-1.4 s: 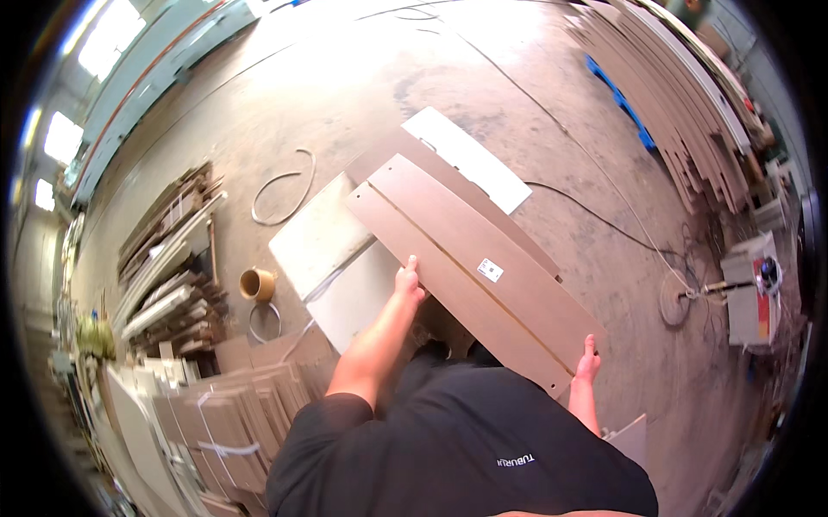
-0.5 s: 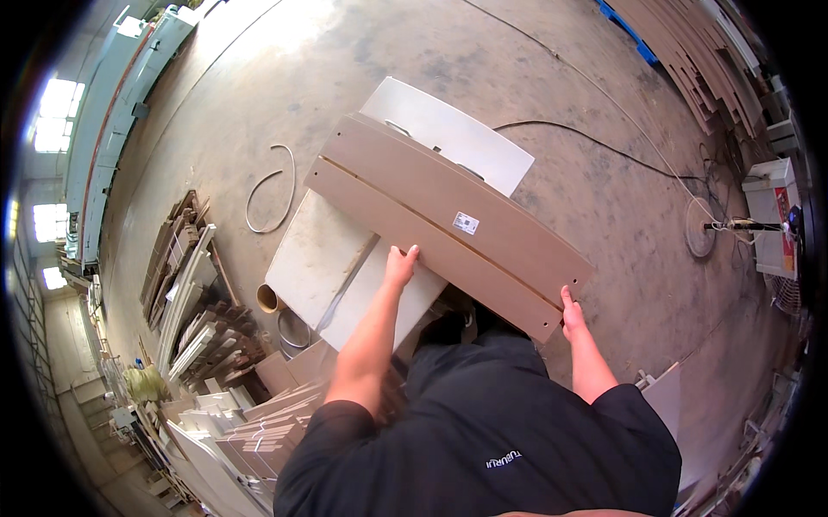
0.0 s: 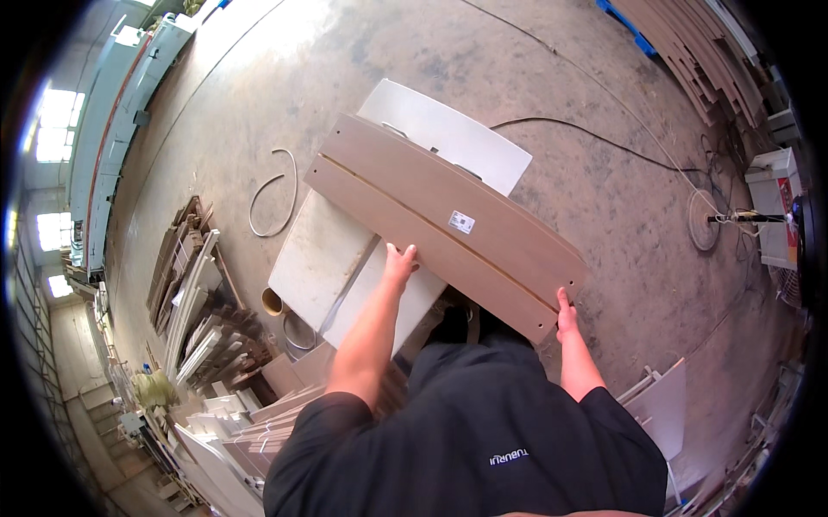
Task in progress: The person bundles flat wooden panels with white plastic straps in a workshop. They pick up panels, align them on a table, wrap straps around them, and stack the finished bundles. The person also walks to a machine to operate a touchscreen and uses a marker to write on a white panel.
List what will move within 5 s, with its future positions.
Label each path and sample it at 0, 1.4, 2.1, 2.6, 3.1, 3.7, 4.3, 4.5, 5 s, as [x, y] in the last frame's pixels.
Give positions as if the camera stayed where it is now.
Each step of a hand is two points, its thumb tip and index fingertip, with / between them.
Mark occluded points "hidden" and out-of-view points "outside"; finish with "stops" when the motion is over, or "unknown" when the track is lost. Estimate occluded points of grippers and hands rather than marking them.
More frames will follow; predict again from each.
white plastic strap: [347, 287] [284, 350] [348, 250] [355, 241] [365, 252] [357, 215] [396, 188] stops
left hand: [414, 246]/[404, 242] [243, 358]/[245, 352] [236, 358]/[228, 344] [244, 336]/[230, 324] [263, 334]/[250, 319] [293, 303]/[279, 290] [389, 328]/[389, 314] [397, 337]/[398, 325] [391, 342]/[391, 331]
right hand: [564, 288]/[560, 294] [379, 278]/[366, 264] [468, 144]/[469, 144] [448, 139]/[452, 138] [441, 145]/[444, 143] [455, 146]/[460, 137] [553, 245]/[561, 240] [580, 277]/[599, 274] [565, 297]/[559, 302]

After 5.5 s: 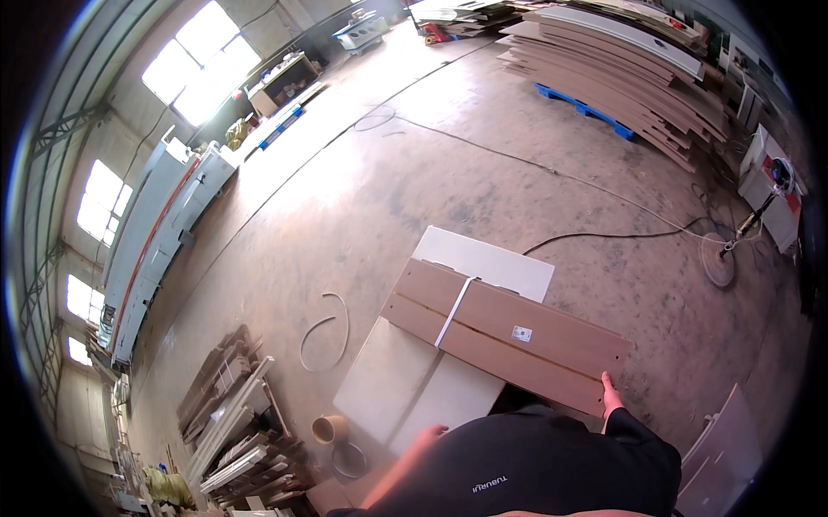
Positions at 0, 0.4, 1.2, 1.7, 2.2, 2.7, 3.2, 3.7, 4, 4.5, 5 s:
bundle of long brown grooved panels: [502, 331] [501, 332] [462, 321] [426, 306] stops
white plastic strap: hidden hidden [422, 407] [422, 407] [420, 428] [411, 388] [434, 354] [433, 350] [430, 351] [453, 319] [453, 319]
left hand: [449, 435]/[448, 428] [449, 439]/[448, 434] [452, 452]/[450, 447] [444, 462]/[444, 459] [382, 452]/[385, 454] [385, 412]/[388, 397] [334, 435]/[324, 423] [347, 401]/[335, 399] [366, 396]/[352, 393] [426, 353]/[410, 344] [470, 363]/[456, 356]
right hand: [605, 373]/[606, 383] [608, 373]/[605, 382] [552, 364]/[555, 372] [513, 342]/[522, 352] [543, 376]/[552, 368] [425, 383]/[408, 377] [510, 250]/[508, 249] [485, 265]/[483, 262] [480, 279]/[479, 276] [515, 290]/[518, 291] [521, 304]/[534, 299]

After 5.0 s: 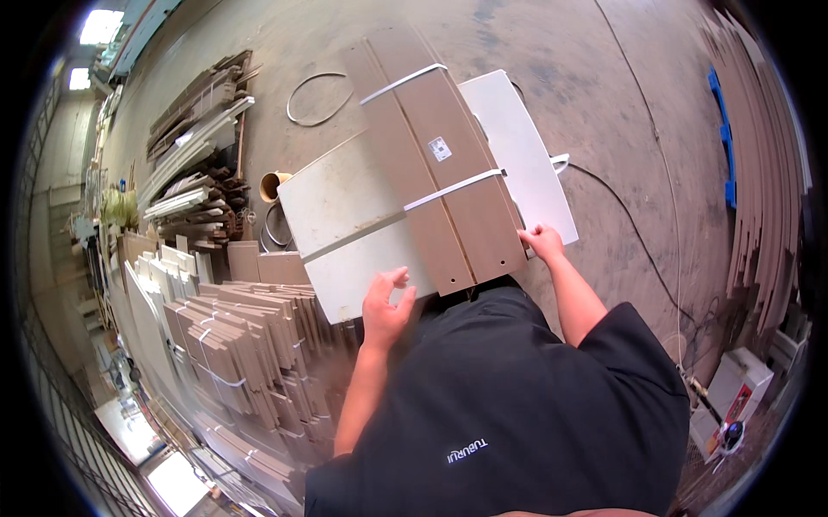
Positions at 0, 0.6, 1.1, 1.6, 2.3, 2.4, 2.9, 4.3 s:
bundle of long brown grooved panels: [431, 158] [436, 163] [432, 159] [435, 160] [417, 202] [417, 234] [422, 331] [227, 426]
left hand: [414, 290]/[406, 271] [426, 355]/[421, 347] [458, 397]/[461, 395] [467, 306]/[473, 303] [428, 313]/[426, 306] [430, 352]/[431, 343] [446, 441]/[444, 432] [319, 471]/[314, 455]
right hand: [519, 234]/[534, 241] [519, 230]/[526, 231] [516, 216]/[521, 218] [515, 226]/[519, 228] [481, 241]/[498, 238] [475, 201]/[491, 208] [420, 214]/[422, 228] [181, 419]/[186, 415]

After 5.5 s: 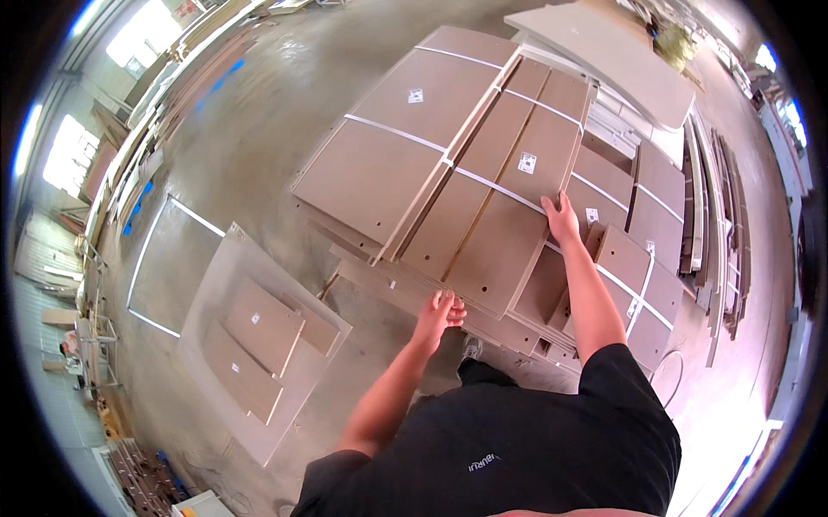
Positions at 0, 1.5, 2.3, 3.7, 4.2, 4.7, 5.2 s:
brown rectangular panel with label: [241, 371] [241, 371] [245, 369] [220, 424] [225, 421] [239, 382] [209, 343]
brown rectangular panel with label: hidden hidden hidden [258, 362] [234, 369] [249, 379] [249, 388]
left hand: [448, 295]/[452, 297] [322, 467]/[327, 466] [268, 408]/[279, 417] [244, 470]/[256, 470] [244, 467]/[254, 466] [252, 426]/[262, 429] [244, 418]/[247, 418]
right hand: [542, 202]/[562, 192] [312, 403]/[329, 387] [309, 440]/[327, 434] [280, 383]/[295, 381] [240, 386]/[250, 384] [249, 415]/[260, 411] [264, 410]/[273, 411]

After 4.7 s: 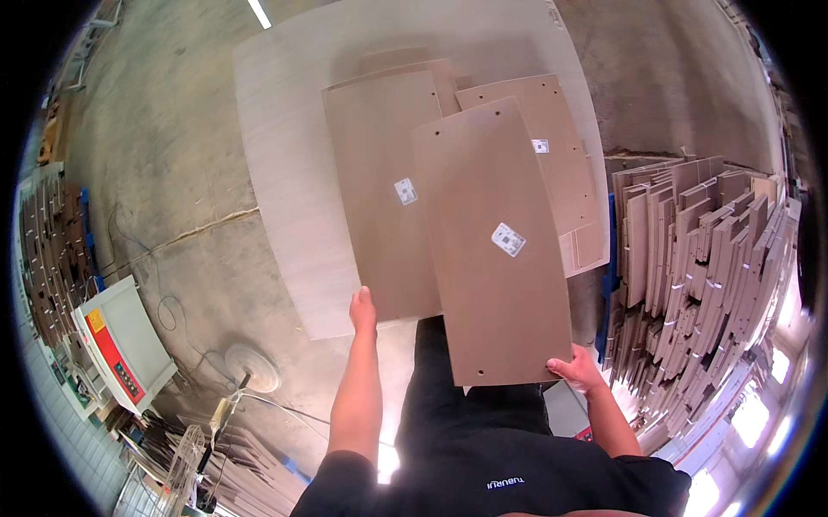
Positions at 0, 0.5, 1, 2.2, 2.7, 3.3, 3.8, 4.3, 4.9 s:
brown rectangular panel with label: [388, 194] [395, 90] hidden hidden hidden hidden hidden hidden hidden
brown rectangular panel with label: [494, 246] [414, 223] [427, 265] [427, 265] [427, 265] [439, 324] [467, 356] [504, 437] [536, 469]
wide brown panel with drilled holes: [543, 153] [543, 153] [532, 160] [417, 163] [413, 162] [411, 229] [441, 255] [565, 333] [601, 437]
left hand: [364, 287]/[367, 291] [397, 289]/[388, 283] [417, 273]/[412, 268] [362, 248]/[348, 251] [347, 225]/[365, 239] [359, 285]/[368, 282] [375, 305]/[387, 302] [460, 351]/[459, 345] [597, 426]/[588, 404]
right hand: [549, 361]/[548, 349] [477, 307]/[473, 305] [540, 231]/[533, 238] [479, 252]/[487, 241] [475, 227]/[490, 220] [475, 252]/[479, 253] [503, 262]/[498, 270] [585, 381]/[569, 375] [559, 476]/[551, 464]

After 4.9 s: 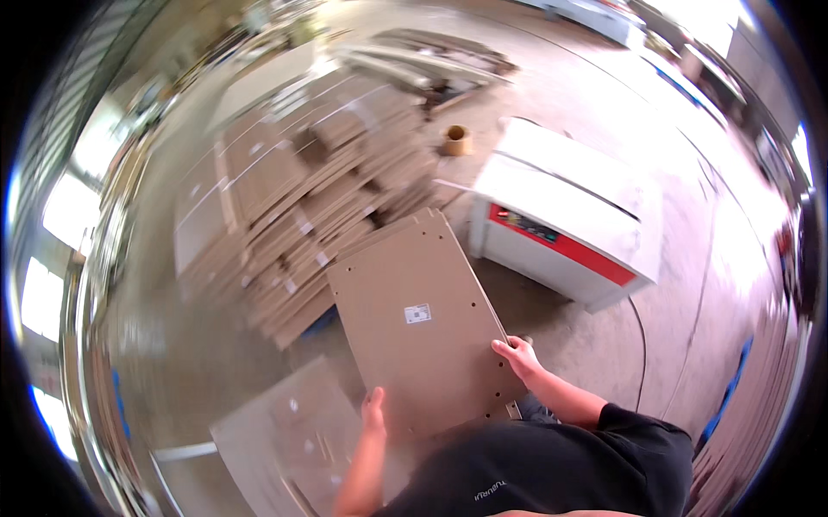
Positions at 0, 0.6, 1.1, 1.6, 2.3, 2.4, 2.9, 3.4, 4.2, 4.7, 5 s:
brown rectangular panel with label: [473, 410] [541, 295] [572, 272] [571, 279] [569, 295] [568, 294] [571, 303] [571, 303] [585, 237] [589, 234] [602, 229]
wide brown panel with drilled holes: [420, 323] [566, 226] [587, 212] [587, 217] [589, 227] [590, 229] [588, 251] [590, 239] [519, 194] [508, 194] [533, 202]
left hand: [379, 389]/[382, 388] [511, 226]/[512, 236] [551, 217]/[535, 214] [556, 213]/[546, 212] [556, 225]/[546, 218] [556, 226]/[546, 218] [532, 197]/[523, 198] [485, 157]/[479, 164] [481, 175]/[480, 187] [464, 177]/[466, 190] [500, 202]/[497, 216]
right hand: [494, 344]/[495, 346] [604, 263]/[594, 273] [619, 257]/[612, 281] [618, 269]/[611, 286] [619, 281]/[615, 296] [620, 280]/[615, 295] [627, 285]/[631, 302] [625, 273]/[630, 283] [608, 306]/[600, 331] [593, 289]/[580, 311] [609, 288]/[597, 310]

